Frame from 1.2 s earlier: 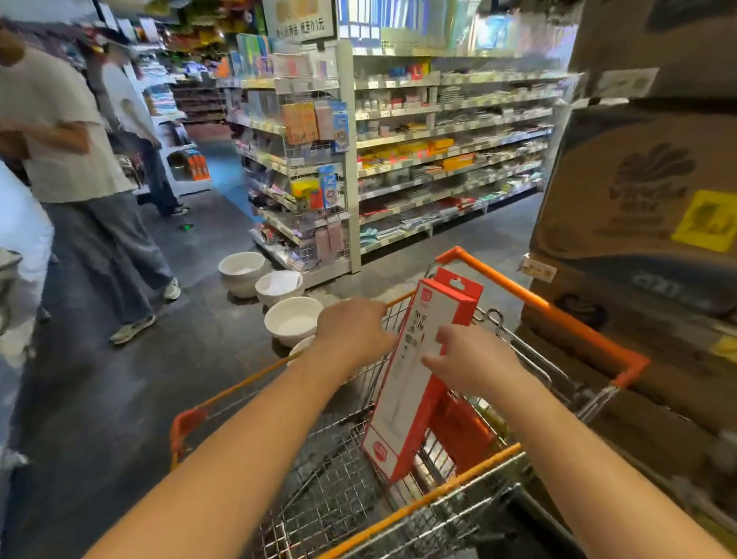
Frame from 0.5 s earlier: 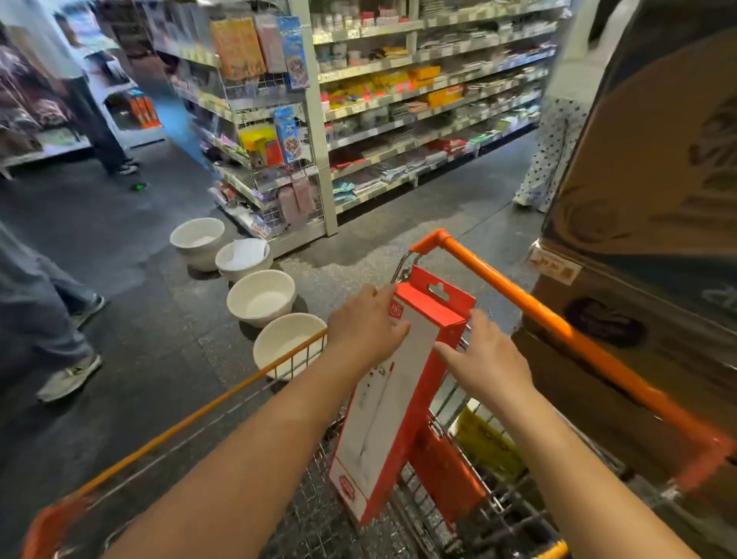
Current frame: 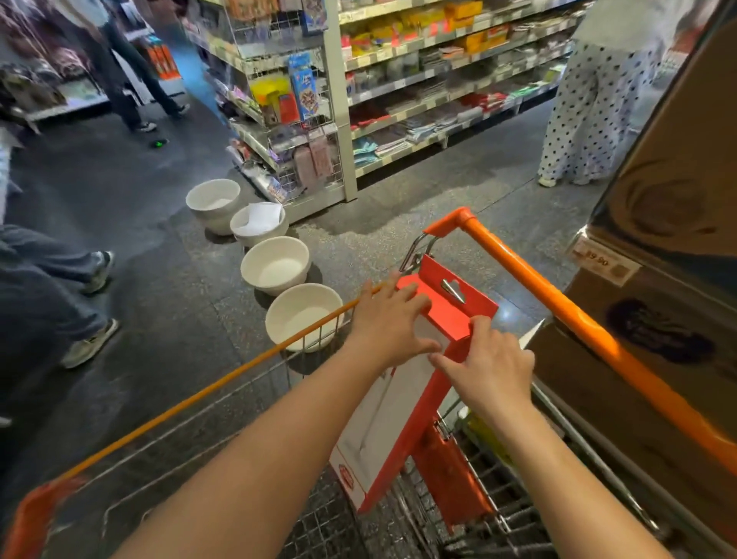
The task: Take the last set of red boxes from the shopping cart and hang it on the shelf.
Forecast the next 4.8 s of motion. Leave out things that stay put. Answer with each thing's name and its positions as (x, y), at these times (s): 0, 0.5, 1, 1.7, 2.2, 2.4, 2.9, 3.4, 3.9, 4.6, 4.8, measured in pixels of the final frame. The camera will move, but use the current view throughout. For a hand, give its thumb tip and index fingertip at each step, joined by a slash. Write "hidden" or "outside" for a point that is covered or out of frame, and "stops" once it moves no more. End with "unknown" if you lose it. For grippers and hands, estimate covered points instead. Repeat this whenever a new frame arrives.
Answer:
red and white FIFO mop box: (403, 392) (350, 406) (261, 417) (50, 490) outside hidden hidden hidden hidden hidden hidden
left hand: (441, 341)/(428, 298) (319, 377)/(300, 338) (200, 433)/(154, 382) outside unknown
right hand: (430, 347)/(474, 325) (337, 407)/(377, 355) (204, 446)/(272, 346) outside unknown

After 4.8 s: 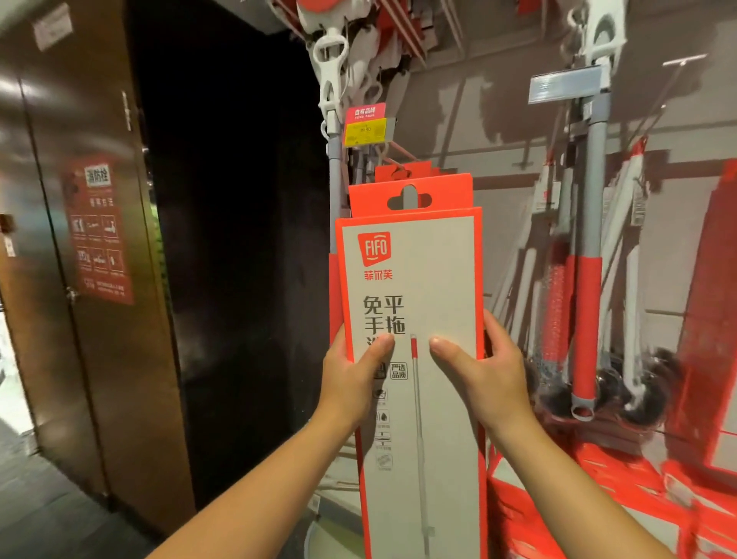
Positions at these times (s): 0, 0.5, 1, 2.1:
red and white FIFO mop box: (417, 395) (385, 331) (375, 272) (382, 271)
left hand: (394, 330)/(383, 319) (365, 284)/(365, 277) (359, 229)/(363, 224) (369, 238)/(374, 238)
right hand: (430, 341)/(454, 300) (388, 286)/(412, 263) (385, 233)/(391, 221) (387, 241)/(406, 232)

